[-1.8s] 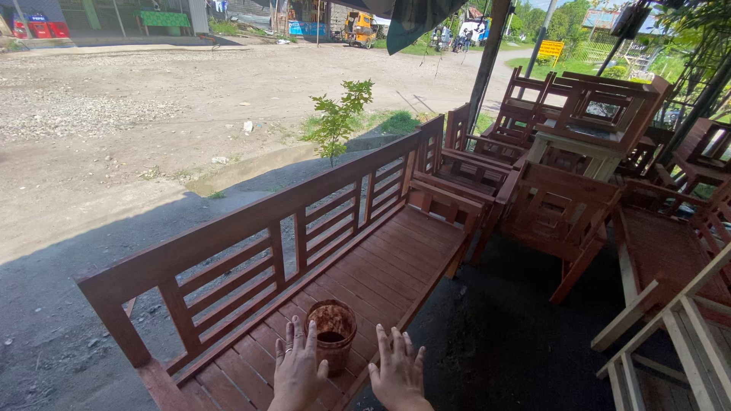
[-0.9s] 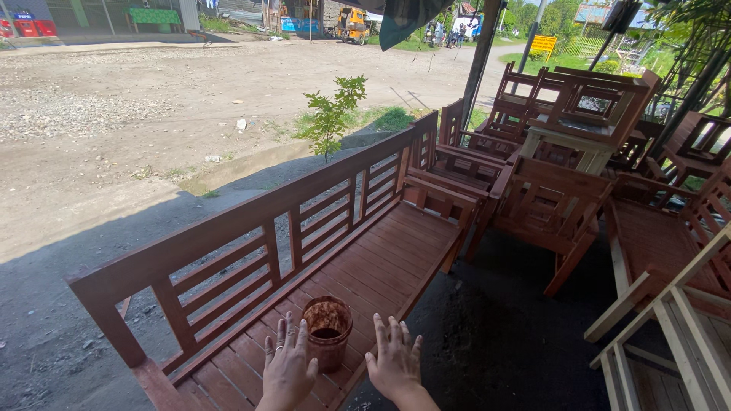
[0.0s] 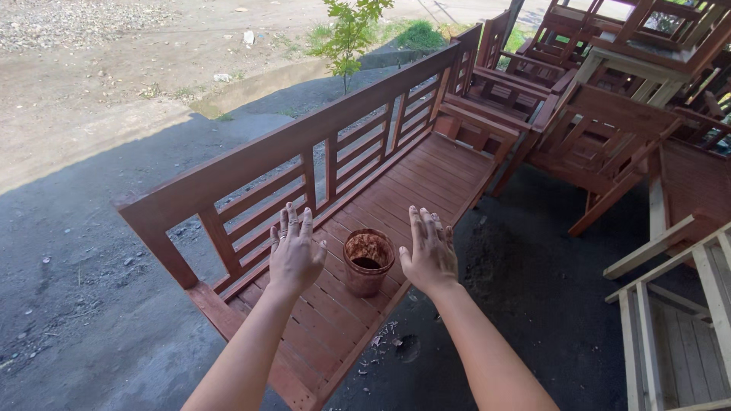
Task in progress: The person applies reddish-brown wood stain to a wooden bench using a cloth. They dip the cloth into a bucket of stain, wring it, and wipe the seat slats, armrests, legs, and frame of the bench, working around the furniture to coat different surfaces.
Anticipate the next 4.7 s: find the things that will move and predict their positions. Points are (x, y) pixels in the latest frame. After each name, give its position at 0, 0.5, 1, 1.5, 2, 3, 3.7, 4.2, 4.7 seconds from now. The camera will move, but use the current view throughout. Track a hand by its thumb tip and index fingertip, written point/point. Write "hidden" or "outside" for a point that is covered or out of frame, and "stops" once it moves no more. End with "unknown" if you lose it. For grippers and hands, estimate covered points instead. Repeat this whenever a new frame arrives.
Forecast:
stain-soaked dark brown cloth: hidden hidden hidden hidden (369, 287) (372, 260) (372, 257) (376, 245) (367, 267)
left hand: (327, 239)/(305, 201) (345, 234)/(326, 201) (334, 249)/(328, 221) (374, 273)/(370, 263) (369, 288)/(368, 285) (361, 240)/(361, 246) (368, 281)/(364, 258) (367, 263)/(355, 256) (365, 269)/(360, 256)
right hand: (401, 248)/(414, 204) (400, 237)/(409, 199) (395, 234)/(399, 204) (394, 250)/(386, 246) (396, 247)/(391, 246) (374, 279)/(373, 255) (375, 246)/(373, 241) (388, 235)/(391, 230) (370, 245)/(360, 266)

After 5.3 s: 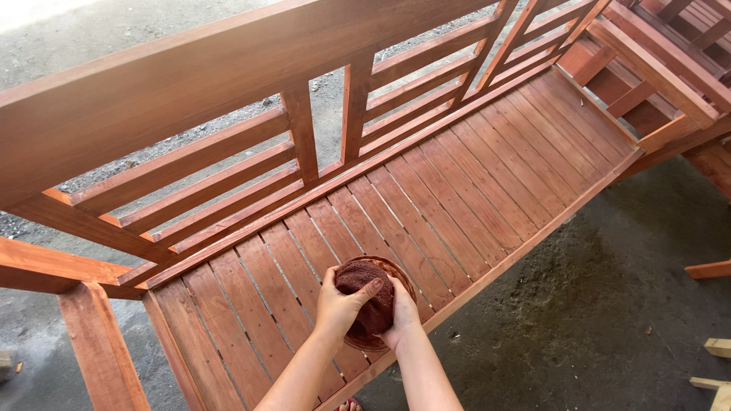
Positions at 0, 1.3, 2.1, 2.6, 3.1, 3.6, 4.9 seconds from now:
left hand: (381, 284)/(354, 273) (372, 272)/(354, 272) (376, 274)/(357, 272) (371, 283)/(352, 273) (367, 282)/(353, 273) (368, 283)/(353, 272) (380, 301)/(366, 291)
right hand: (393, 274)/(374, 273) (379, 277)/(372, 279) (383, 279)/(382, 278) (392, 278)/(374, 277) (389, 277)/(378, 280) (389, 277)/(375, 283) (370, 278)/(362, 284)

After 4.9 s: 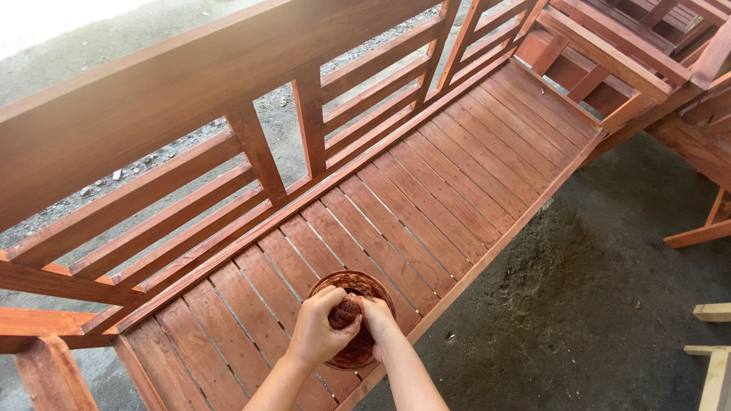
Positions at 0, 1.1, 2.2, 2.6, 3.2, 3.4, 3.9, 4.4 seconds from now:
left hand: (358, 315)/(344, 307) (338, 286)/(351, 292) (350, 279)/(357, 295) (350, 299)/(336, 294) (341, 297)/(337, 296) (333, 290)/(337, 297) (327, 284)/(361, 292) (359, 294)/(367, 302)
right hand: (349, 292)/(343, 299) (348, 302)/(360, 295) (366, 292)/(364, 293) (372, 299)/(363, 300) (361, 293)/(373, 291) (358, 292)/(370, 289) (349, 307)/(359, 304) (346, 322)/(351, 312)

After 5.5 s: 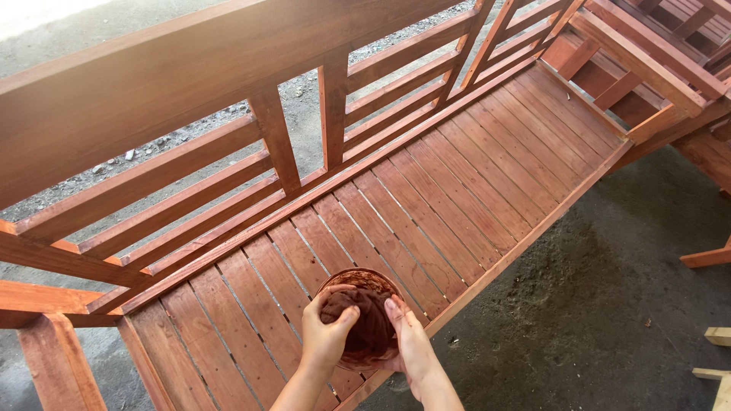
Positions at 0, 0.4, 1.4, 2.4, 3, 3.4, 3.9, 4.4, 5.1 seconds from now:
left hand: (354, 307)/(352, 292) (367, 302)/(334, 284) (376, 281)/(386, 291) (353, 289)/(367, 300) (358, 298)/(344, 289) (365, 287)/(371, 292) (407, 283)/(389, 312) (407, 288)/(389, 296) (386, 276)/(372, 285)
right hand: (396, 298)/(396, 298) (397, 277)/(387, 289) (364, 307)/(373, 312) (384, 289)/(396, 302) (382, 302)/(403, 285) (371, 308)/(386, 320) (334, 381)/(335, 366) (326, 364)/(336, 364) (337, 364)/(339, 360)

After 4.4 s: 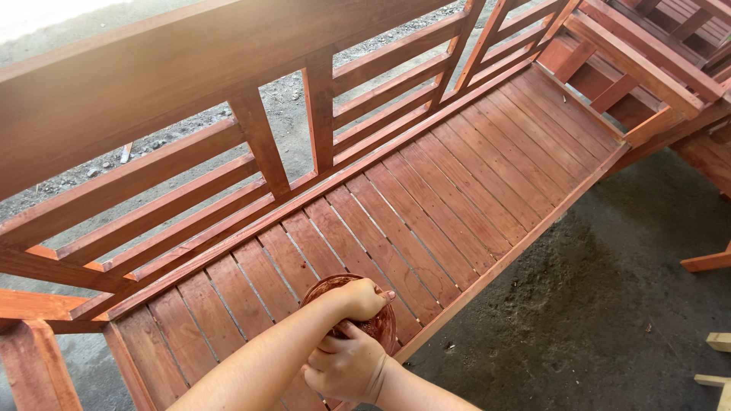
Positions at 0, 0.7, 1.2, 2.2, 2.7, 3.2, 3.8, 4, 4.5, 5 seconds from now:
stain-soaked dark brown cloth: (356, 326) (349, 322) (355, 312) (326, 315) (164, 369) outside outside outside outside outside
left hand: (397, 294)/(380, 302) (376, 281)/(363, 291) (340, 283)/(349, 281) (320, 287)/(304, 278) (108, 345)/(101, 340) outside/(37, 367) outside outside outside/(53, 388) outside
right hand: (311, 373)/(321, 372) (323, 372)/(325, 369) (366, 332)/(369, 305) (354, 287)/(366, 284) (205, 344)/(214, 339) (122, 403)/(154, 370) (156, 408)/(171, 391) outside/(164, 404) outside/(135, 398) outside/(157, 403)

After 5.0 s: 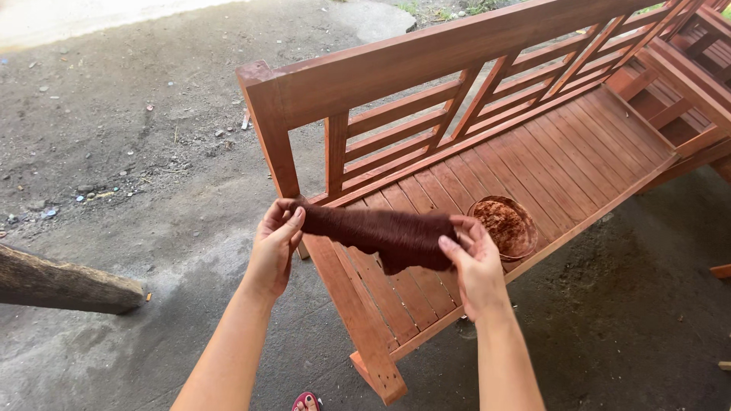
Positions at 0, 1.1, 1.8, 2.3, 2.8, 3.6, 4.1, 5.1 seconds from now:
stain-soaked dark brown cloth: (379, 236) (336, 277) (363, 263) (419, 316) (368, 349) (302, 228) (390, 365) (313, 231)
left hand: (299, 213)/(299, 212) (329, 249)/(322, 242) (386, 268)/(385, 267) (412, 327)/(405, 321) (337, 344)/(335, 338) (299, 322)/(301, 316) (321, 320)/(324, 315) (285, 266)/(287, 262)
right hand: (443, 241)/(446, 223) (377, 297)/(371, 294) (392, 261)/(374, 263) (442, 314)/(424, 306) (356, 381)/(376, 335) (297, 219)/(303, 194) (398, 372)/(396, 335) (304, 228)/(326, 207)

